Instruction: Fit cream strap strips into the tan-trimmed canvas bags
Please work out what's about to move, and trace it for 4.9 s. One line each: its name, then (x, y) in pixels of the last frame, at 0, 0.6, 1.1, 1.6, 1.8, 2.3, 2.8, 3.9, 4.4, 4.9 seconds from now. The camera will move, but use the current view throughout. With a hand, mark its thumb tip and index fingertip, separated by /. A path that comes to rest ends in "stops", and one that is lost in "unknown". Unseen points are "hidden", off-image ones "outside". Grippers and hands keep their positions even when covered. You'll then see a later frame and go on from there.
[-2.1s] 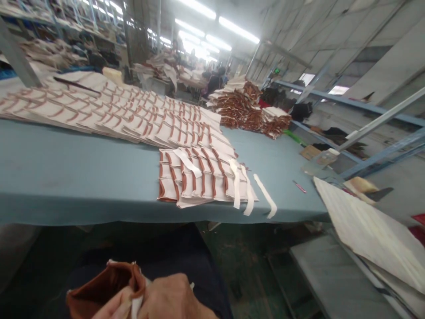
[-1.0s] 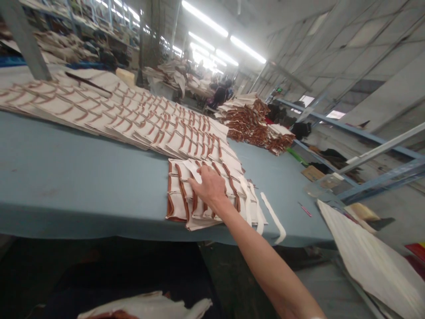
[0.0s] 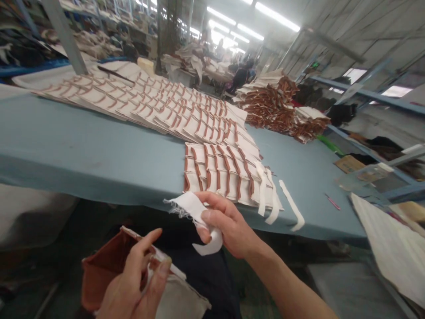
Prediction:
tan-trimmed canvas bag: (143, 279) outside outside outside outside outside (166, 316) outside outside (169, 316)
cream strap strip: (196, 217) (193, 283) (194, 284) (195, 275) (191, 275) (184, 317) (189, 312) (182, 307) (184, 314) outside
left hand: (172, 256)/(169, 239) (190, 279)/(190, 284) (195, 285)/(193, 308) (177, 284)/(181, 270) (173, 305)/(167, 290) (160, 304)/outside (165, 301)/(171, 318) (155, 294)/(158, 312) (159, 313)/outside outside
right hand: (196, 215)/(183, 206) (209, 299)/(184, 295) (216, 290)/(209, 259) (191, 260)/(185, 261) (189, 258)/(187, 264) (172, 305)/(181, 310) (177, 297)/(183, 304) (164, 298)/(175, 302) (158, 306)/(175, 307) outside

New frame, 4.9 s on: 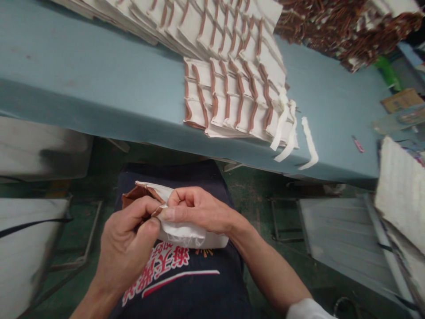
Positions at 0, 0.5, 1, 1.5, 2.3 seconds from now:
tan-trimmed canvas bag: (169, 214) (167, 215) (163, 222) (135, 248) (133, 241)
cream strap strip: (181, 232) (193, 235) (193, 239) (169, 252) (146, 249)
left hand: (155, 218)/(160, 230) (165, 217)/(169, 235) (159, 204)/(165, 225) (129, 193)/(141, 221) (91, 203)/(123, 198)
right hand: (144, 228)/(173, 218) (160, 223)/(187, 213) (151, 212)/(178, 208) (146, 199)/(87, 168) (123, 200)/(149, 201)

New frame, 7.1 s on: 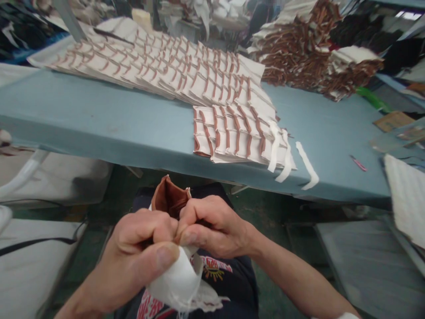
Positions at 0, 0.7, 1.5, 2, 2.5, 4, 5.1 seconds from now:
tan-trimmed canvas bag: (178, 237) (175, 243) (174, 237) (153, 248) (191, 207) (221, 226) (212, 235)
cream strap strip: (176, 279) (170, 266) (172, 290) (117, 239) hidden hidden (179, 207)
left hand: (176, 248)/(143, 268) (166, 223)/(143, 251) (169, 254)/(151, 277) unknown
right hand: (173, 245)/(183, 244) (172, 233)/(180, 240) (181, 261)/(184, 264) (176, 252)/(177, 221) (210, 206)/(221, 217) (232, 213)/(246, 214) (216, 219)/(227, 222)

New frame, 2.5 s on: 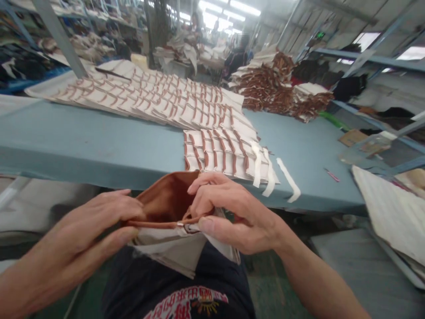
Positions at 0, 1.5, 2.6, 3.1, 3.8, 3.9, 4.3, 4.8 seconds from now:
tan-trimmed canvas bag: (181, 226) (208, 242) (200, 252) (192, 262) (192, 258) (190, 257) (188, 258) (189, 261)
cream strap strip: hidden hidden (170, 227) (158, 233) (157, 229) (157, 229) hidden hidden
left hand: (134, 220)/(149, 219) (188, 211)/(182, 204) (164, 244)/(176, 214) (181, 229)/(184, 238) (175, 224)/(175, 237) (176, 223)/(177, 237) (179, 226)/(179, 242) (179, 227)/(181, 244)
right hand: (195, 223)/(205, 232) (218, 229)/(229, 229) (204, 237)/(214, 238) (193, 234)/(201, 238) (186, 234)/(192, 233) (187, 232)/(192, 232) (186, 231)/(194, 232) (182, 235)/(200, 230)

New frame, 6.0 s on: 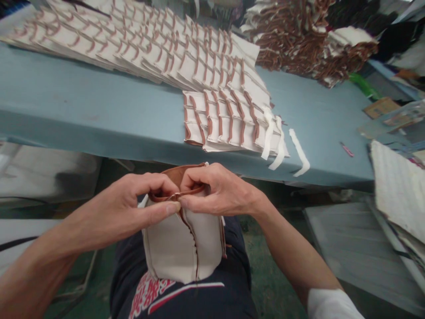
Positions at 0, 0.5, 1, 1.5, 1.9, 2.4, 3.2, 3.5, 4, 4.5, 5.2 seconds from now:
tan-trimmed canvas bag: (184, 230) (178, 233) (169, 229) (176, 229) (178, 231) (181, 232) (179, 235) (175, 231) (179, 224) (180, 220) (162, 227)
right hand: (180, 203)/(195, 199) (177, 205)/(185, 202) (173, 202)/(179, 203) (176, 204)/(186, 203) (171, 211)/(185, 211) (170, 210)/(176, 214) (175, 207)/(173, 210) (176, 204)/(177, 213) (193, 201)/(192, 203) (193, 204)/(192, 206) (151, 204)/(170, 213)

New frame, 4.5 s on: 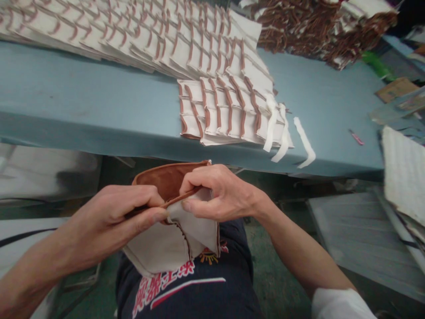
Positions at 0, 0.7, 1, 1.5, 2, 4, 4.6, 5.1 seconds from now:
tan-trimmed canvas bag: (174, 222) (152, 232) (151, 236) (167, 225) (164, 234) (181, 230) (175, 235) (175, 237)
left hand: (164, 209)/(157, 226) (146, 215)/(144, 233) (140, 212)/(137, 233) (147, 218)/(131, 242) (120, 214)/(127, 224) (157, 200)/(159, 216) (154, 212)/(157, 223) unknown
right hand: (188, 204)/(187, 206) (138, 208)/(162, 216) (148, 209)/(159, 219) (190, 176)/(191, 189) (201, 201)/(203, 212) (177, 202)/(185, 209) (163, 219)/(175, 222) (163, 217)/(172, 222)

